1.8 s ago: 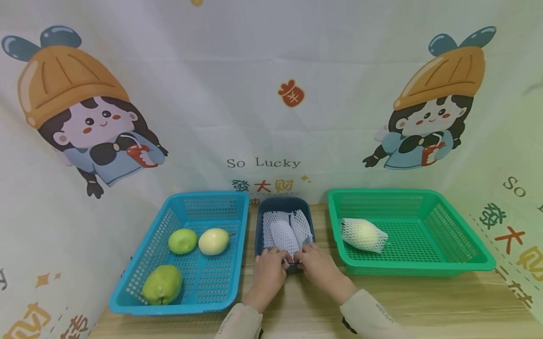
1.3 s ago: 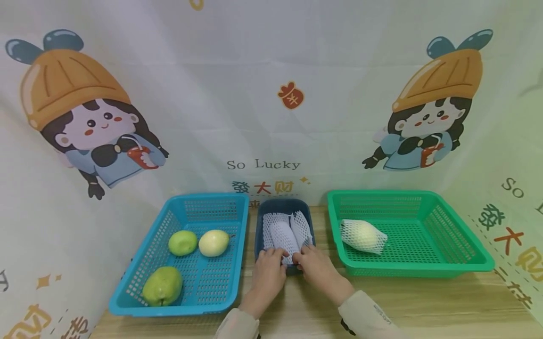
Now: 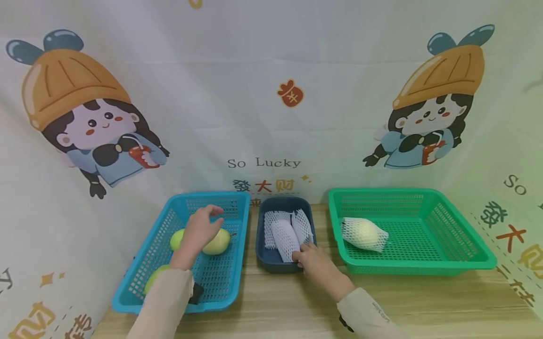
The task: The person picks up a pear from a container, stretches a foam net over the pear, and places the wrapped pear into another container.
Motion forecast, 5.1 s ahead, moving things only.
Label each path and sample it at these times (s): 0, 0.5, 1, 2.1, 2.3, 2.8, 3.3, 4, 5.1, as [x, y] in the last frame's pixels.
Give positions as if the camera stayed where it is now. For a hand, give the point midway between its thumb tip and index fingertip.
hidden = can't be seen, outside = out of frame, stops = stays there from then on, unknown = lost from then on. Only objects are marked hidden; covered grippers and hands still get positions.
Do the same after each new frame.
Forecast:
small green pear: [179, 240] [179, 240] [185, 240] [189, 254] [186, 250] [187, 233] [208, 214] [267, 249] [295, 305]
left hand: [220, 211] [195, 218] [193, 229] [196, 240] [194, 235] [192, 216] [210, 201] [265, 240] [289, 294]

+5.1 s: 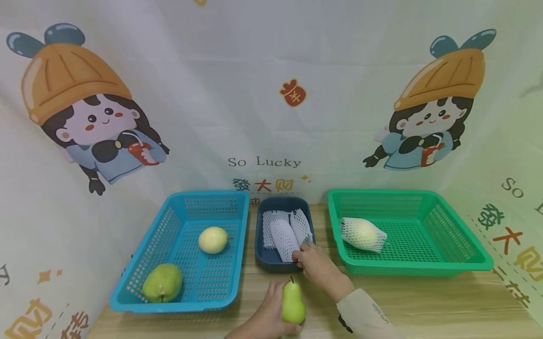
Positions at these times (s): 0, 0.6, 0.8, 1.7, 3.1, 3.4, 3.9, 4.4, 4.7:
left hand: [288, 294] [292, 296] [292, 297] [280, 290] [280, 255] stops
right hand: [289, 255] [289, 256] [289, 256] [289, 256] [290, 255] [288, 249] [296, 228] stops

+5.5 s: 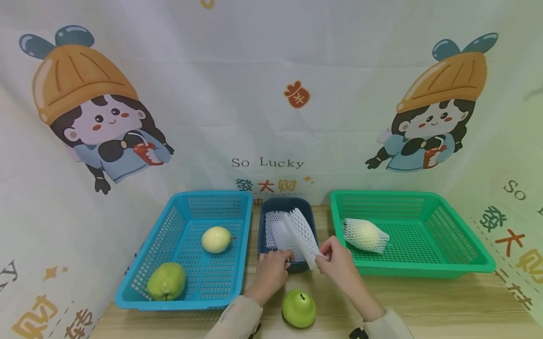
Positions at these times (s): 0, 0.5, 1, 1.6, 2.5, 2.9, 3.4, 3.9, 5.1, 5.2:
white foam net sleeve: [303, 237] [314, 257] [303, 263] [301, 272] [307, 291] [304, 294] [302, 296] [301, 297] [297, 301] [296, 301]
left hand: [283, 257] [283, 255] [283, 250] [284, 270] [290, 282] [288, 287] [285, 294] [284, 293] [280, 302] [281, 302]
right hand: [311, 249] [319, 274] [313, 281] [308, 285] [297, 282] [295, 286] [294, 291] [294, 293] [292, 299] [293, 298]

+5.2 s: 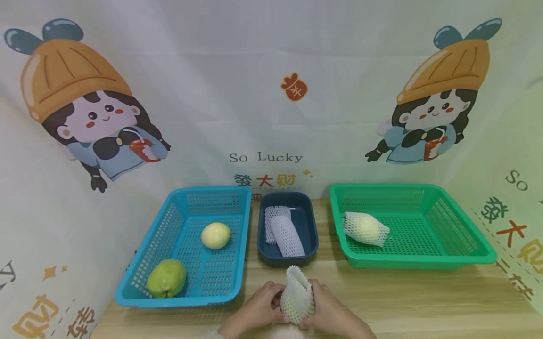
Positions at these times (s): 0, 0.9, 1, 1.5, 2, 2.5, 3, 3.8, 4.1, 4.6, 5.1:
small green pear: [297, 304] [314, 294] [313, 297] stops
white foam net sleeve: [297, 296] [304, 294] [304, 296] [302, 299] [302, 301] [306, 298] [308, 299] stops
left hand: [281, 297] [271, 280] [270, 279] [278, 295] [281, 297] [281, 292] [279, 294] [278, 299] [276, 301] [276, 302] [278, 296]
right hand: [293, 292] [301, 285] [301, 287] [301, 288] [302, 287] [305, 283] [309, 282] stops

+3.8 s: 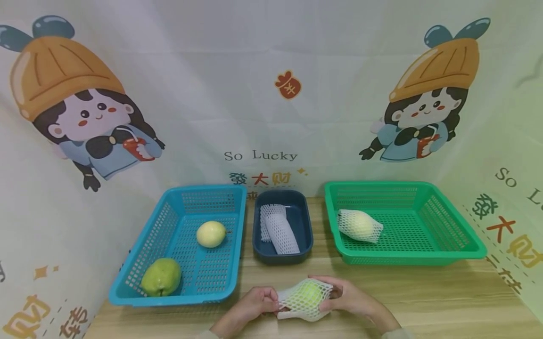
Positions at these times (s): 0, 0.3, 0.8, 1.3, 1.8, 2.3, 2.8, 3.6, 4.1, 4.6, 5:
small green pear: [308, 297] [308, 298] [308, 299] [308, 297] [307, 297] [303, 301] [301, 298] [307, 294] [311, 283] [317, 263] [335, 238]
white foam net sleeve: [304, 299] [304, 300] [304, 301] [305, 299] [304, 300] [299, 302] [299, 299] [305, 294] [309, 283] [314, 263] [332, 238]
left hand: [273, 296] [271, 298] [271, 300] [274, 294] [275, 292] [275, 288] [273, 278] [243, 272] [220, 288] stops
right hand: [305, 281] [304, 282] [304, 282] [305, 281] [302, 282] [293, 292] [295, 290] [300, 284] [304, 276] [309, 258] [325, 234]

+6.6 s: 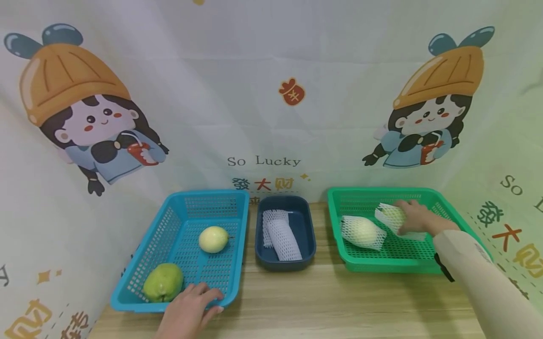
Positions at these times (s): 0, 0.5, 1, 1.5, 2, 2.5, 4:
small green pear: [396, 218] [401, 231] [405, 235] stops
white foam net sleeve: [395, 219] [399, 232] [403, 236] stops
right hand: [380, 216] [383, 228] [387, 225] [387, 226] [379, 221] [365, 223] [292, 254]

